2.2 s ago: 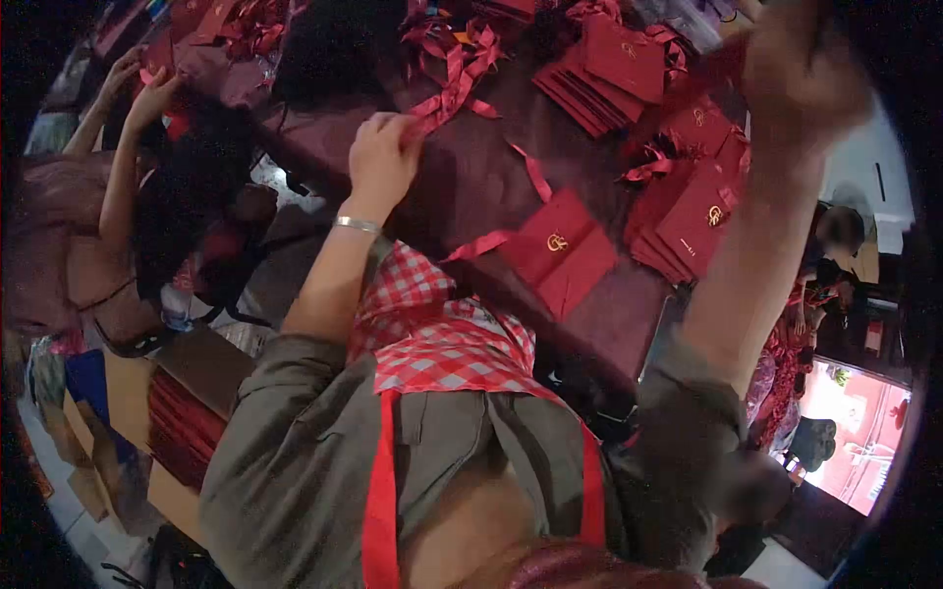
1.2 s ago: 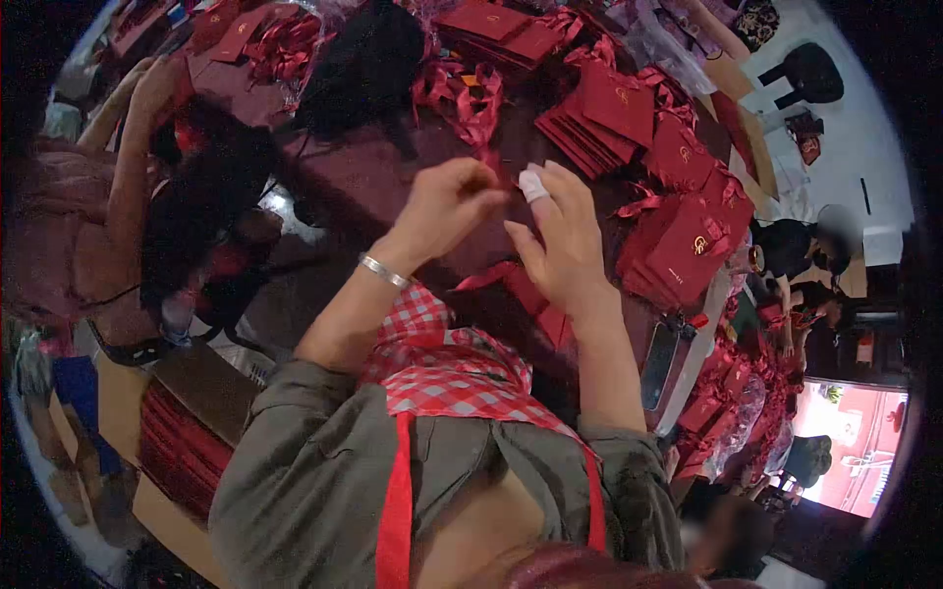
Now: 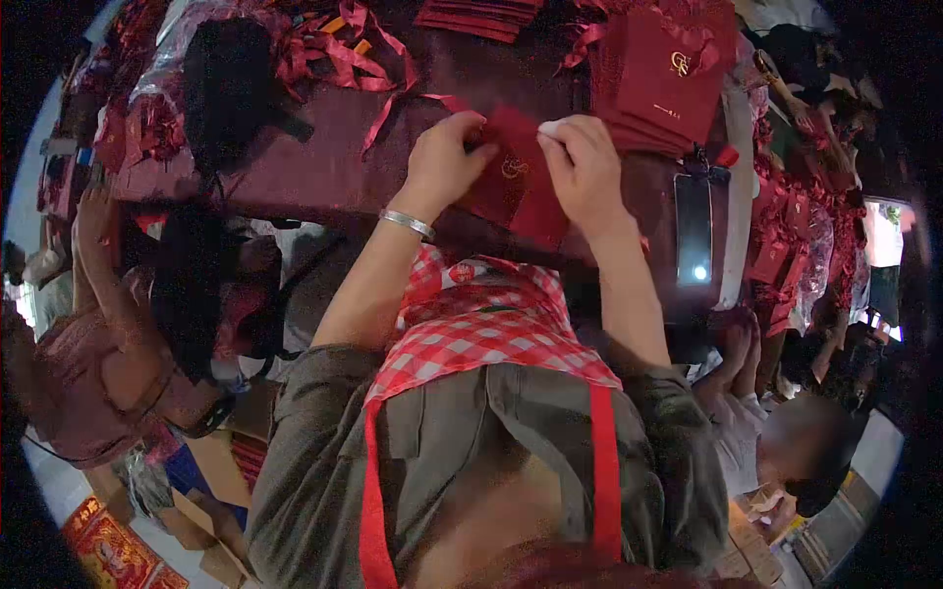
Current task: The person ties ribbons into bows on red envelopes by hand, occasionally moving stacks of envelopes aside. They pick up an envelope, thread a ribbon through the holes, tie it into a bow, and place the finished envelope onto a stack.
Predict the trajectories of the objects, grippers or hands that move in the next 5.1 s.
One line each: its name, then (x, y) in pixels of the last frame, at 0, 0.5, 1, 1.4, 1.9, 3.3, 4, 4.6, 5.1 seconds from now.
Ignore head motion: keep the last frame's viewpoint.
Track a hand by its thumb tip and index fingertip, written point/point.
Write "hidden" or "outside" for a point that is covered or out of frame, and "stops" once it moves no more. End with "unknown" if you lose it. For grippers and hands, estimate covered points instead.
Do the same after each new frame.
red envelope with gold logo: (519, 177) (512, 194) (505, 186) (508, 185) (508, 191) (538, 181) (536, 181) stops
red satin ribbon: (542, 138) (503, 143) (503, 131) (500, 130) (497, 137) (553, 172) (548, 165) (561, 164) (541, 208)
left hand: (491, 147)/(478, 121) (493, 150)/(490, 131) (493, 143)/(504, 130) (485, 145)/(494, 131) (478, 149)/(485, 131) (506, 162)/(510, 140) (497, 160)/(499, 130) (494, 204)/(497, 178) (519, 224)/(528, 231)
right hand: (545, 139)/(547, 132) (515, 140)/(521, 136) (517, 137)/(522, 138) (515, 132)/(518, 123) (510, 149)/(510, 141) (601, 214)/(609, 197) (624, 231)/(624, 220) (569, 246)/(557, 206) (560, 235)/(561, 195)

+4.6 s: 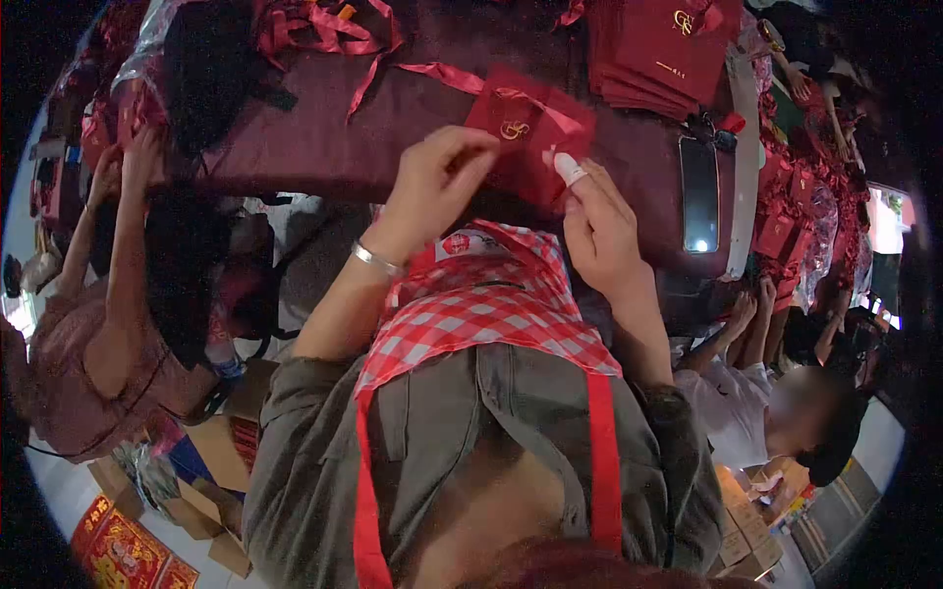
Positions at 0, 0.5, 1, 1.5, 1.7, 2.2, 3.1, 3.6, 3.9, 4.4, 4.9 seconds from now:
red envelope with gold logo: (529, 133) (526, 134) (522, 132) (530, 130) (534, 132) (536, 131) (534, 129) (529, 126) (526, 116) (523, 116) (511, 104)
red satin ribbon: (560, 121) (538, 167) (550, 160) (543, 127) (548, 118) (548, 108) (540, 103) (529, 90) (507, 89) (503, 94) (486, 82)
left hand: (488, 162)/(490, 135) (516, 182)/(526, 191) (503, 201)/(504, 212) (456, 138)/(458, 123) (468, 149)/(471, 139) (473, 155)/(475, 149) (473, 163)/(479, 152) (469, 162)/(478, 152) (473, 160)/(483, 141) (477, 156)/(484, 143) (475, 161)/(475, 142)
right hand: (571, 205)/(556, 161) (560, 194)/(560, 151) (521, 213)/(513, 186) (508, 172)/(510, 162) (507, 169)/(507, 157) (512, 162)/(512, 151) (509, 157)/(512, 149) (497, 154)/(502, 149) (494, 160)/(491, 146) (491, 148)/(497, 150) (488, 150)/(488, 142)

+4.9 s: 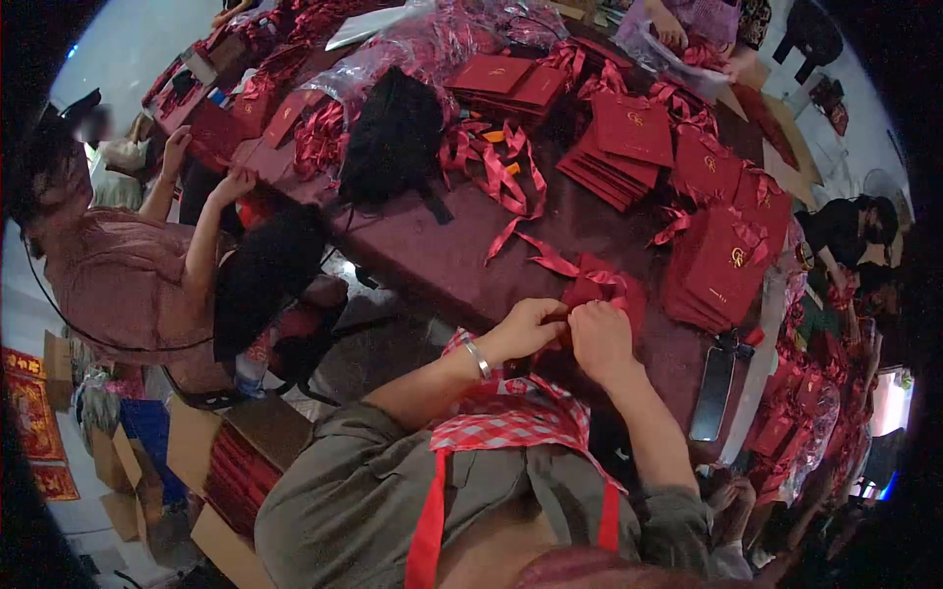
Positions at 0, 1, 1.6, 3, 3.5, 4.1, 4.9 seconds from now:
red satin ribbon: (592, 275) (586, 279) (584, 269) (594, 272) (559, 273) (543, 281) (548, 282)
left hand: (566, 332)/(569, 317) (567, 326)/(567, 313) (566, 322)/(564, 306) (555, 315)/(557, 310) (520, 298)/(519, 295) (518, 275)/(518, 266) (520, 276)/(520, 270)
right hand: (576, 326)/(577, 320) (575, 317)/(580, 319) (574, 311)/(578, 310) (576, 323)/(581, 308) (576, 323)/(587, 298) (577, 325)/(589, 297) (592, 317)/(602, 292)

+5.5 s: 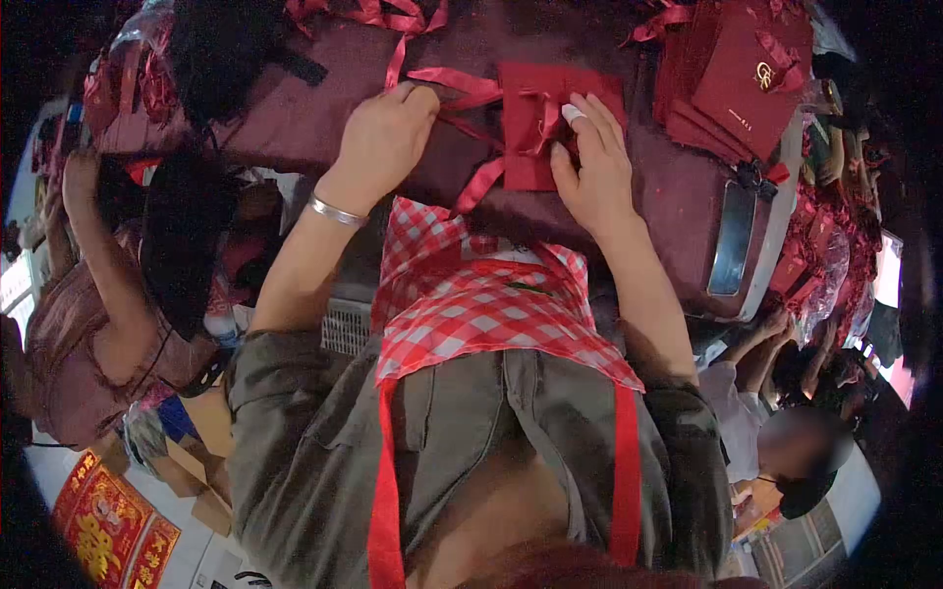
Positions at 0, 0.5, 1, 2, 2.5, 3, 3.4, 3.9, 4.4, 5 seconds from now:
red envelope with gold logo: (560, 127) (560, 126) (559, 139) (770, 120) (758, 74) stops
red satin ribbon: (479, 106) (468, 112) (468, 115) (786, 46) (777, 54) stops
red satin ribbon: (398, 56) (398, 56) (398, 56) (398, 56) (398, 56) (398, 56) (397, 61) (399, 48) (397, 51) (430, 10)
left hand: (427, 116)/(428, 105) (399, 112)/(396, 105) (392, 120)/(395, 100) (375, 128)/(375, 121) (385, 131)/(383, 122) (391, 131)/(387, 123) (382, 119)/(378, 107) (368, 60)/(368, 47) outside outside
right hand: (560, 147)/(569, 109) (560, 144)/(567, 112) (526, 211)/(549, 135) (824, 135)/(854, 143) (781, 84)/(804, 96) (783, 98)/(808, 108) (642, 133)/(652, 120) (453, 120)/(421, 104) (418, 111)/(398, 98) (424, 108)/(412, 93)

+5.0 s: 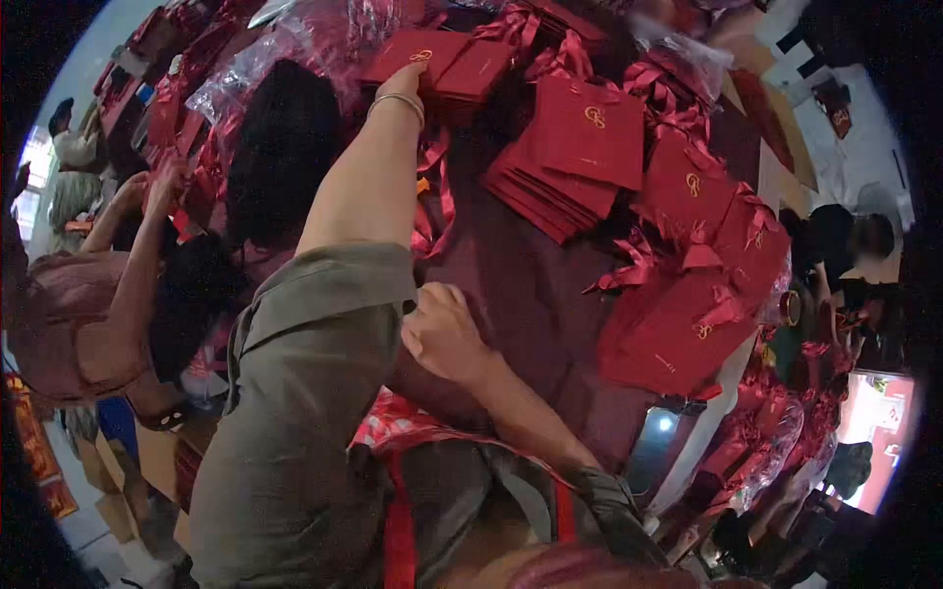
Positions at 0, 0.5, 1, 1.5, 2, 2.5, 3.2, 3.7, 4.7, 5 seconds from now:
red satin ribbon: (433, 247) (414, 271) (457, 254) (525, 292) hidden hidden hidden hidden hidden hidden
stack of red envelopes: (439, 65) (400, 39) (279, 235) (408, 349) (379, 358) (381, 357) (376, 356) (387, 364) (384, 377) (373, 376)
left hand: (418, 57)/(405, 82) (376, 39)/(366, 34) (277, 246)/(263, 199) (402, 359)/(374, 274) (405, 360)/(350, 254) (411, 358)/(353, 251) (412, 384)/(353, 264) (409, 339)/(403, 283) (397, 360)/(388, 317) (396, 362)/(381, 324)
right hand: (408, 325)/(403, 311) (403, 330)/(397, 315) (496, 292)/(504, 287) (534, 320)/(539, 312) (433, 353)/(443, 346) (463, 348)/(472, 354) (418, 327)/(434, 346) (433, 340)/(445, 329) (493, 290)/(515, 279) (428, 333)/(445, 313)

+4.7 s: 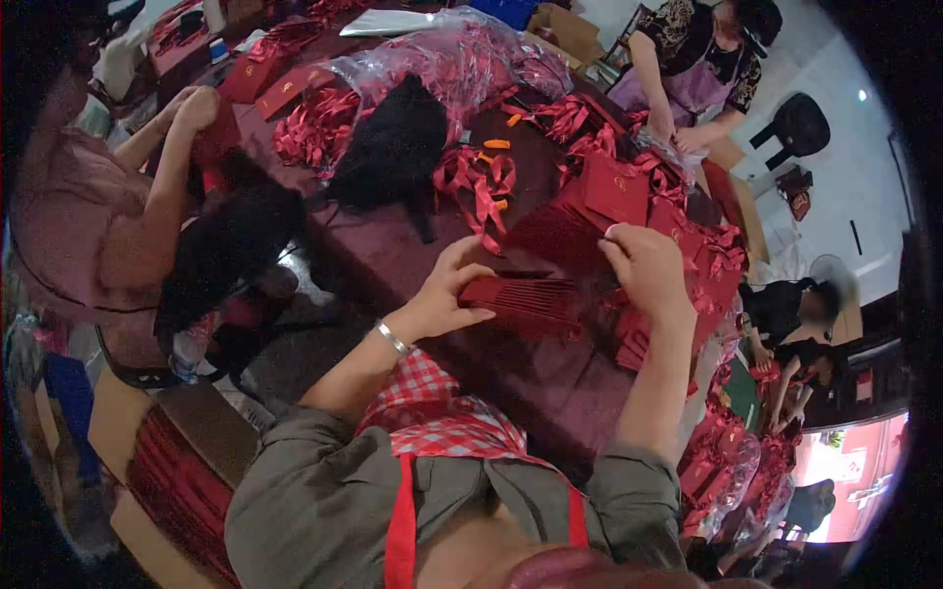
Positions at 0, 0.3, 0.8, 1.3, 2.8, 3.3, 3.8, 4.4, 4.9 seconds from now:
red satin ribbon: hidden hidden (570, 328) (550, 316) (556, 303) (554, 304) (554, 309) (568, 310) (582, 312)
stack of red envelopes: (528, 294) (518, 294) (522, 274) (526, 244) (498, 176) (506, 188) stops
red envelope with gold logo: hidden hidden hidden hidden (488, 163) (487, 166) (535, 253) (552, 297) (538, 346)
left hand: (490, 317)/(496, 277) (492, 316)/(494, 279) (500, 305)/(482, 242) (502, 267)/(490, 233) (475, 161)/(477, 191) (491, 180)/(496, 192) (519, 297)/(519, 291) (541, 343)/(540, 346) (548, 326)/(575, 285)
right hand: (605, 244)/(612, 242) (555, 273)/(561, 264) (578, 328)/(582, 323) (540, 338)/(554, 321) (546, 333)/(551, 327) (549, 331)/(553, 326) (565, 334)/(566, 324) (589, 325)/(582, 330) (567, 343)/(572, 343)

